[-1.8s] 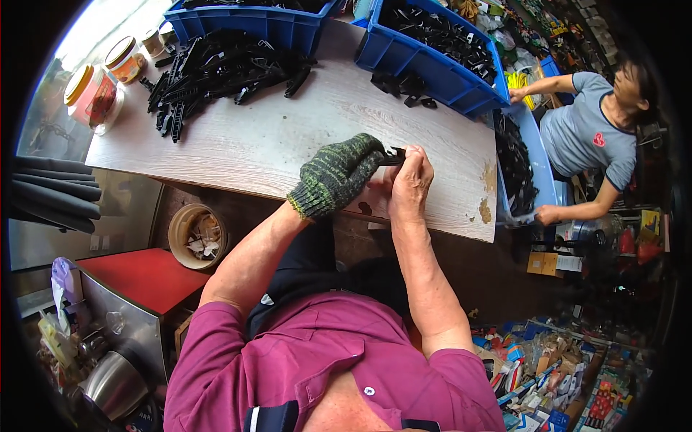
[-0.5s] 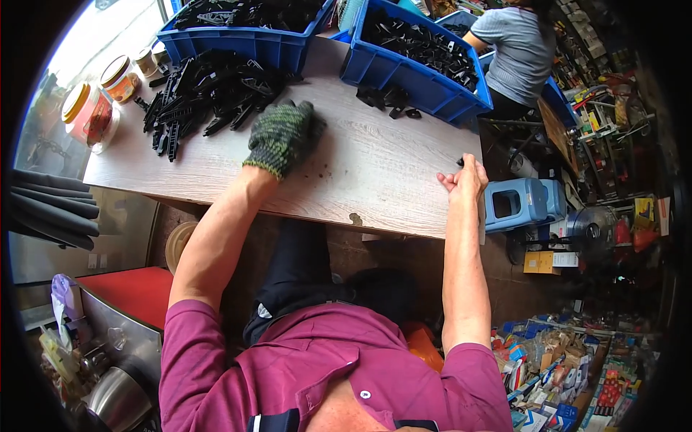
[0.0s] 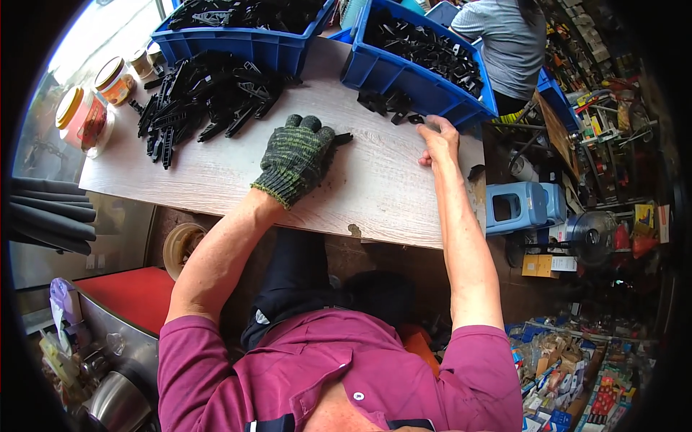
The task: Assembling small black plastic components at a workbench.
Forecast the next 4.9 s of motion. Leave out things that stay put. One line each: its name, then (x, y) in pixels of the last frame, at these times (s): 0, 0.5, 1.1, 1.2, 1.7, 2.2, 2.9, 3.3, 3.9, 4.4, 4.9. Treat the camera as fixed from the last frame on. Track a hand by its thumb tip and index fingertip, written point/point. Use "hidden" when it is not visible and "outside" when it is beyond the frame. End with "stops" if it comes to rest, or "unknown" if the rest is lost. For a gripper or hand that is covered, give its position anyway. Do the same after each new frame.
long black plastic housing: (338, 141) (340, 139) (334, 138) (334, 138) (357, 158) (381, 179) (386, 176) (392, 172) (431, 176) (461, 162) (461, 163)
small black plastic clip: (416, 119) (401, 132) (372, 158) (372, 158) (375, 176) (390, 175) hidden hidden hidden hidden hidden
left hand: (327, 147)/(337, 136) (333, 140)/(333, 129) (372, 180)/(367, 158) (372, 176)/(365, 161) (354, 159)/(346, 139) (369, 178)/(371, 167) (380, 169)/(379, 150) (384, 176)/(379, 160) (287, 129)/(280, 107) (261, 129)/(264, 117) (270, 136)/(261, 136)
right hand: (418, 125)/(428, 118) (412, 121)/(419, 130) (375, 153)/(371, 164) (375, 154)/(373, 166) (387, 153)/(381, 172) (407, 157)/(394, 168) (397, 167)/(392, 182) (400, 170)/(390, 169) (450, 167)/(444, 176) (443, 155)/(442, 161) (402, 120)/(410, 129)

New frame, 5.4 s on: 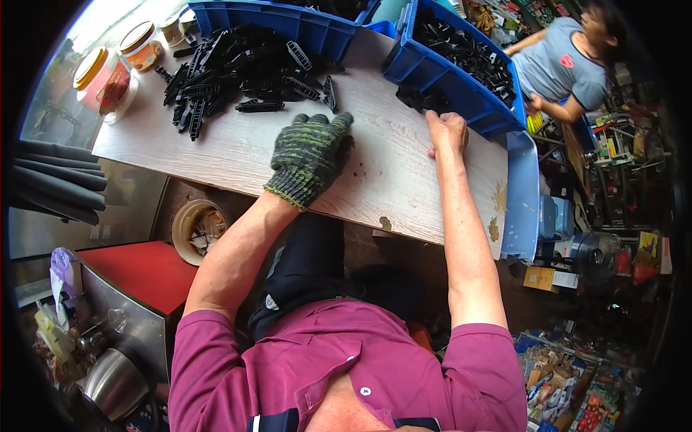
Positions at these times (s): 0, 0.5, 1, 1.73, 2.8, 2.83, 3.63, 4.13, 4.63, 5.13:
long black plastic housing: (348, 143) (363, 139) (379, 136) (401, 182) (405, 183) (406, 182) (413, 185) (412, 185) (405, 183) (409, 187)
small black plastic clip: hidden (397, 150) (395, 175) (422, 176) hidden hidden hidden hidden hidden hidden
left hand: (347, 139)/(342, 119) (365, 158)/(380, 136) (375, 174)/(383, 161) (388, 181)/(390, 169) (401, 183)/(401, 168) (408, 181)/(408, 165) (394, 187)/(403, 161) (398, 181)/(400, 162) (391, 182)/(392, 166) (399, 180)/(397, 170)
right hand: (429, 112)/(435, 122) (402, 150)/(395, 156) (398, 168)/(393, 184) (435, 171)/(420, 180) (428, 175)/(418, 190) (431, 177)/(421, 192) (427, 176)/(420, 195) (426, 177)/(422, 197) (424, 175)/(414, 189) (427, 175)/(415, 188)

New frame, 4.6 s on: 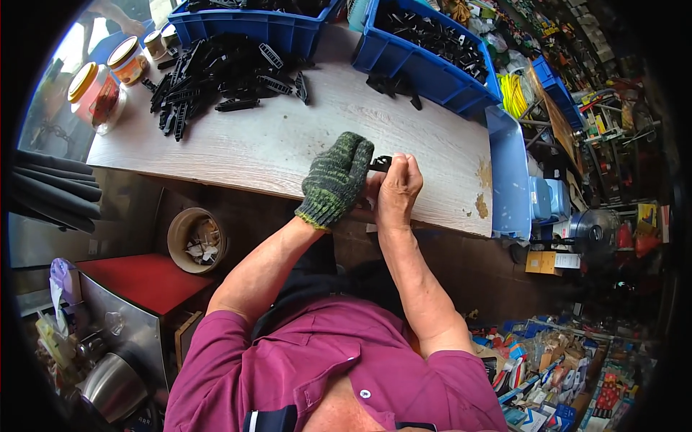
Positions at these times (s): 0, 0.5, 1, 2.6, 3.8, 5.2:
long black plastic housing: (237, 105) (237, 105) (237, 105) hidden hidden (373, 164)
small black plastic clip: hidden hidden hidden hidden (363, 145) (385, 156)
left hand: (366, 165)/(365, 149) (371, 159)/(370, 152) (382, 170)/(375, 149) (308, 145)/(325, 134) (346, 150)/(354, 125) (361, 157)/(359, 152)
right hand: (397, 154)/(389, 169) (399, 153)/(390, 167) (397, 157)/(395, 174) (468, 141)/(467, 146) (367, 143)/(366, 148) (395, 149)/(387, 162)

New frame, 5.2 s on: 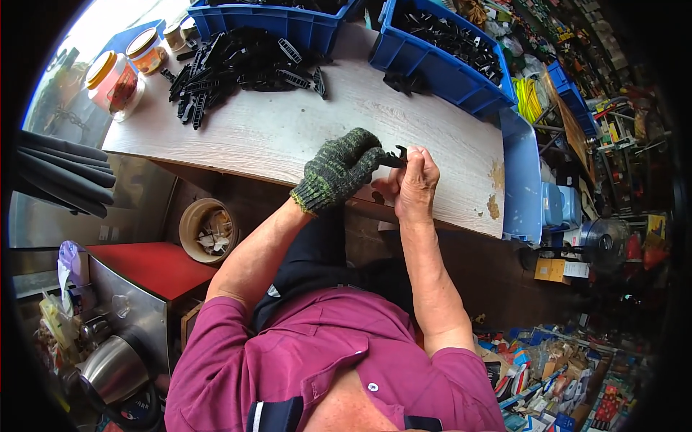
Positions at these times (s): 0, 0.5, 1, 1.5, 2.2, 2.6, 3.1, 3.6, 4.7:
long black plastic housing: (390, 160) (389, 156) (442, 144) (481, 137) hidden hidden hidden hidden hidden
long black plastic housing: hidden hidden hidden hidden (342, 126) (342, 125) (342, 129) (332, 131) (381, 161)
small black plastic clip: hidden hidden hidden hidden hidden hidden (429, 123) hidden (398, 153)
left hand: (378, 153)/(377, 147) (375, 140)/(378, 145) (402, 154)/(402, 148) (290, 94)/(283, 84) (336, 133)/(339, 120) (335, 133)/(337, 122) (339, 130)/(336, 117) (379, 155)/(377, 144) (368, 164)/(367, 150)
right hand: (412, 146)/(403, 158) (410, 146)/(403, 162) (418, 154)/(419, 172) (496, 142)/(481, 151) (426, 82)/(432, 91) (419, 78)/(421, 87) (433, 110)/(427, 119) (387, 138)/(378, 137) (414, 146)/(397, 153)

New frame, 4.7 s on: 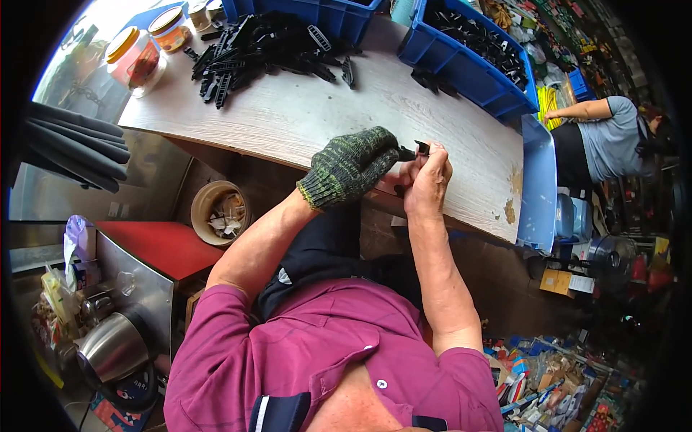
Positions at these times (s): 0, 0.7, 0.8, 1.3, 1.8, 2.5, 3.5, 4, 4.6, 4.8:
long black plastic housing: (404, 154) (409, 154) (410, 154) (516, 148) hidden hidden hidden hidden hidden hidden
long black plastic housing: hidden hidden hidden hidden hidden (370, 107) (358, 108) (352, 109) stops
small black plastic clip: hidden hidden hidden hidden hidden hidden (436, 113) (420, 142) (414, 144) (411, 141)
left hand: (392, 157)/(391, 142) (412, 154)/(415, 137) (387, 126)/(388, 106) (335, 98)/(338, 85) (350, 114)/(358, 108) (360, 125)/(371, 111) (357, 121)/(364, 108) (413, 161)/(411, 143) (402, 156)/(404, 142) (395, 156)/(398, 139)
right hand: (438, 143)/(421, 148) (429, 150)/(422, 162) (434, 147)/(426, 161) (519, 142)/(510, 148) (464, 98)/(462, 106) (456, 107)/(456, 114) (436, 107)/(435, 117) (424, 127)/(422, 140) (422, 133)/(417, 143) (418, 130)/(411, 144)

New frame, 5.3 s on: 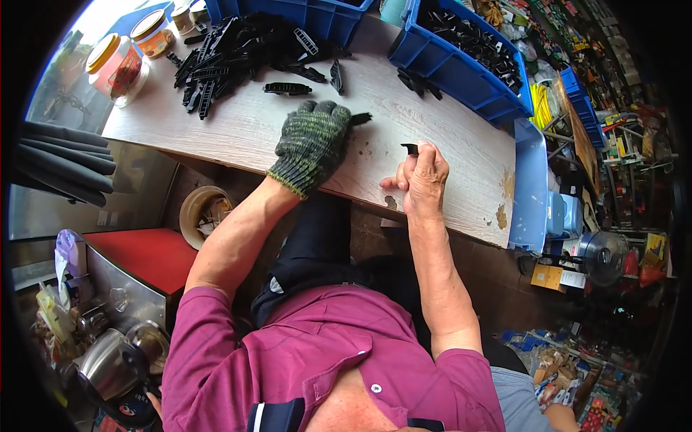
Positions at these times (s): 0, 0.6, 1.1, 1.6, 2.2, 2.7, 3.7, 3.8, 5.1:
long black plastic housing: (358, 119) (401, 154) (409, 159) (415, 158) (404, 152) (511, 152) hidden hidden hidden
long black plastic housing: (288, 89) (288, 89) (288, 89) (288, 89) (328, 108) (353, 121) (352, 123) (353, 123) (390, 109)
left hand: (346, 130)/(341, 121) (387, 152)/(392, 141) (393, 151)/(398, 143) (404, 151)/(406, 141) (322, 95)/(326, 80) (345, 124)/(341, 117) (346, 124)/(344, 112) (346, 124)/(344, 111) (253, 326)/(253, 328)
right hand: (425, 138)/(413, 155) (424, 144)/(412, 158) (429, 150)/(420, 164) (427, 149)/(421, 166) (428, 145)/(420, 160) (514, 152)/(505, 159) (428, 97)/(436, 101) (429, 98)/(438, 102) (475, 137)/(475, 140)

